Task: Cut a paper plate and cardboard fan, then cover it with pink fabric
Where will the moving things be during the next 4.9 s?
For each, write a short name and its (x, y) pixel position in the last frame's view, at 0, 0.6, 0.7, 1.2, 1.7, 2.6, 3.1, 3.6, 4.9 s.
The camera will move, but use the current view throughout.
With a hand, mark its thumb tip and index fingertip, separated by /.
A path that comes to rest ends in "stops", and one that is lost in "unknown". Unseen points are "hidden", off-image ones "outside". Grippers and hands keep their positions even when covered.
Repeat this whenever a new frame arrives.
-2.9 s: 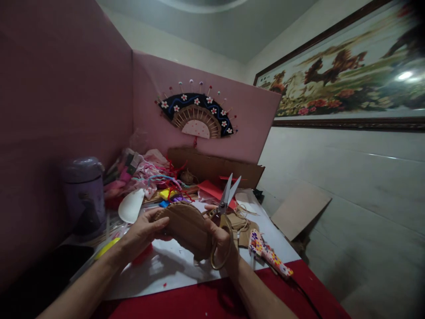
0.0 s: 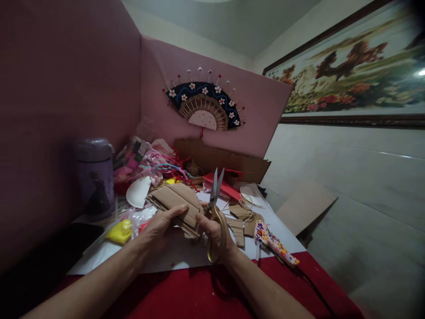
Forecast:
gold-handled scissors: (212, 207) (213, 207) (212, 209) (211, 209) (207, 215) (198, 217) (199, 218) (203, 221) (210, 223)
stack of brown cardboard semicircles: (179, 207) (180, 206) (180, 207) (181, 209) (177, 210) (166, 204) (166, 206) (171, 207) (179, 218)
left hand: (189, 207)/(191, 205) (189, 207)/(192, 209) (189, 208)/(192, 210) (190, 209)/(193, 208) (183, 200)/(186, 197) (174, 193)/(176, 186) (175, 195)/(175, 193) (183, 198)/(180, 197) (190, 211)/(192, 205)

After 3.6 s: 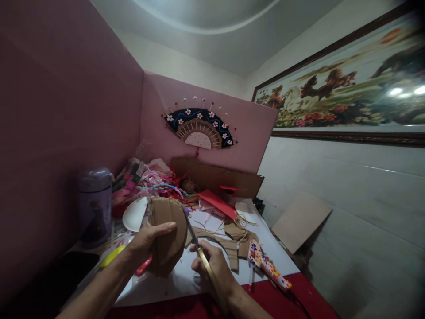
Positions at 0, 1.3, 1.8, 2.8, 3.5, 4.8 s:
gold-handled scissors: (198, 247) (204, 251) (204, 256) (207, 255) stops
stack of brown cardboard semicircles: (167, 235) (175, 247) (174, 249) (174, 260) (172, 268) (173, 261)
left hand: (178, 225)/(176, 223) (185, 240)/(188, 232) (184, 244)/(187, 232) (184, 260)/(191, 245) (179, 269)/(189, 251) (181, 260)/(187, 250)
right hand: (190, 260)/(190, 253) (200, 267)/(195, 260) (189, 276)/(196, 262) (200, 275)/(199, 265) (216, 268)/(199, 268) (198, 277)/(203, 272)

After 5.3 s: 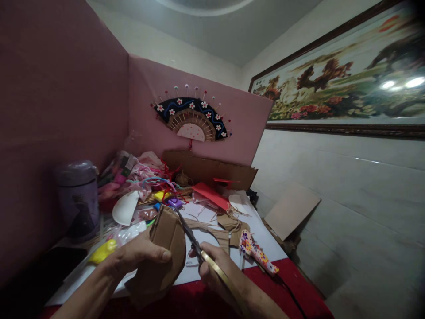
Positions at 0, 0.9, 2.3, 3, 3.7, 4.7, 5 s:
gold-handled scissors: (199, 250) (197, 252) (193, 251) (201, 240) (200, 222) (202, 231) (202, 233)
stack of brown cardboard semicircles: (161, 258) (159, 264) (158, 274) (158, 275) (167, 266) (173, 223) (168, 221)
left hand: (168, 257)/(179, 240) (164, 269)/(177, 250) (158, 288)/(175, 265) (160, 289)/(174, 263) (164, 260)/(172, 256) (179, 228)/(181, 221) (176, 224)/(173, 217)
right hand: (197, 267)/(190, 262) (191, 270)/(191, 264) (195, 274)/(189, 262) (194, 251)/(194, 250) (187, 244)/(192, 224) unknown

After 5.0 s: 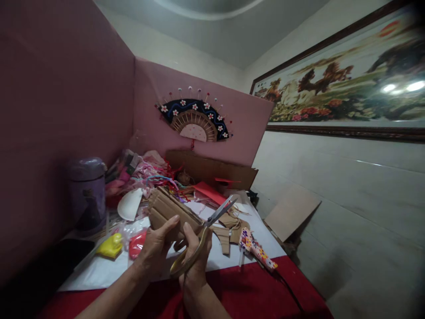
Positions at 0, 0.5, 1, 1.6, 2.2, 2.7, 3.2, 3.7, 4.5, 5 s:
gold-handled scissors: (205, 228) (215, 223) (204, 221) (202, 224) (195, 244) (190, 245) (187, 244) (188, 243) (186, 242) (185, 239)
stack of brown cardboard semicircles: (172, 215) (166, 213) (168, 213) (169, 211) (156, 203) (156, 204) (156, 204) (156, 204) (158, 206) (159, 208)
left hand: (179, 219)/(176, 213) (167, 213)/(165, 203) (172, 215)/(172, 209) (174, 214)/(172, 203) (159, 209)/(155, 199) (161, 210)/(155, 203) (164, 209)/(158, 200) (163, 209)/(156, 199) (166, 211)/(161, 205) (167, 212)/(163, 203)
right hand: (188, 224)/(195, 221) (196, 224)/(205, 213) (184, 227)/(197, 215) (181, 227)/(194, 219) (185, 262)/(188, 253) (177, 264)/(185, 257) (176, 261)/(183, 261) (175, 261)/(183, 259) (172, 258)/(181, 256) (174, 256)/(180, 252)

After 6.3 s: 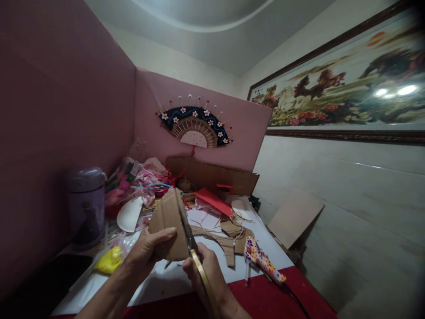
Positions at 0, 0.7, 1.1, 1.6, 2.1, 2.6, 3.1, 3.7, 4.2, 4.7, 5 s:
gold-handled scissors: (191, 245) (190, 246) (193, 246) (192, 240) (191, 243) (192, 242) (193, 234) (194, 237) stops
stack of brown cardboard semicircles: (169, 227) (168, 227) (171, 229) (171, 229) (172, 231) (172, 231) (174, 231) (176, 234) (175, 235) (180, 241) (179, 242)
left hand: (178, 229)/(175, 221) (177, 229)/(175, 221) (178, 231)/(177, 223) (181, 231)/(179, 230) (181, 234)/(178, 230) (181, 234)/(179, 230) (184, 235)/(180, 230) (187, 239)/(183, 238) (187, 240)/(183, 241) (192, 245)/(191, 237) (190, 246)/(189, 233)
right hand: (184, 260)/(186, 261) (179, 268)/(182, 259) (194, 258)/(185, 264) (190, 252)/(186, 253) (182, 253)/(189, 259) (192, 251)/(187, 254) (189, 238)/(190, 241) (186, 243)/(187, 244) (183, 244)/(186, 245) (195, 233)/(187, 233) (189, 237)/(188, 235)

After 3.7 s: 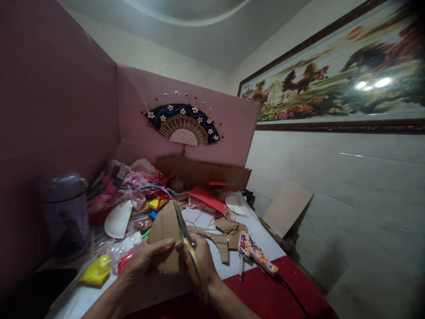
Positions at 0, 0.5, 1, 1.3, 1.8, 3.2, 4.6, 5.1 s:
gold-handled scissors: (185, 238) (185, 240) (189, 235) (187, 238) (197, 225) (198, 211) (194, 234) (192, 234)
stack of brown cardboard semicircles: (165, 237) (165, 239) (170, 244) (169, 246) (159, 243) (169, 268) (159, 237) (160, 240)
left hand: (177, 242)/(174, 241) (177, 243)/(174, 244) (182, 248)/(182, 239) (181, 249)/(180, 235) (162, 249)/(162, 244) (169, 277)/(179, 255) (167, 234)/(165, 254) unknown
right hand: (176, 246)/(179, 246) (173, 247)/(178, 247) (185, 235)/(179, 235) (179, 240)/(179, 237) (182, 228)/(193, 224) (194, 206)/(189, 213) (179, 238)/(185, 227) (181, 242)/(181, 229)

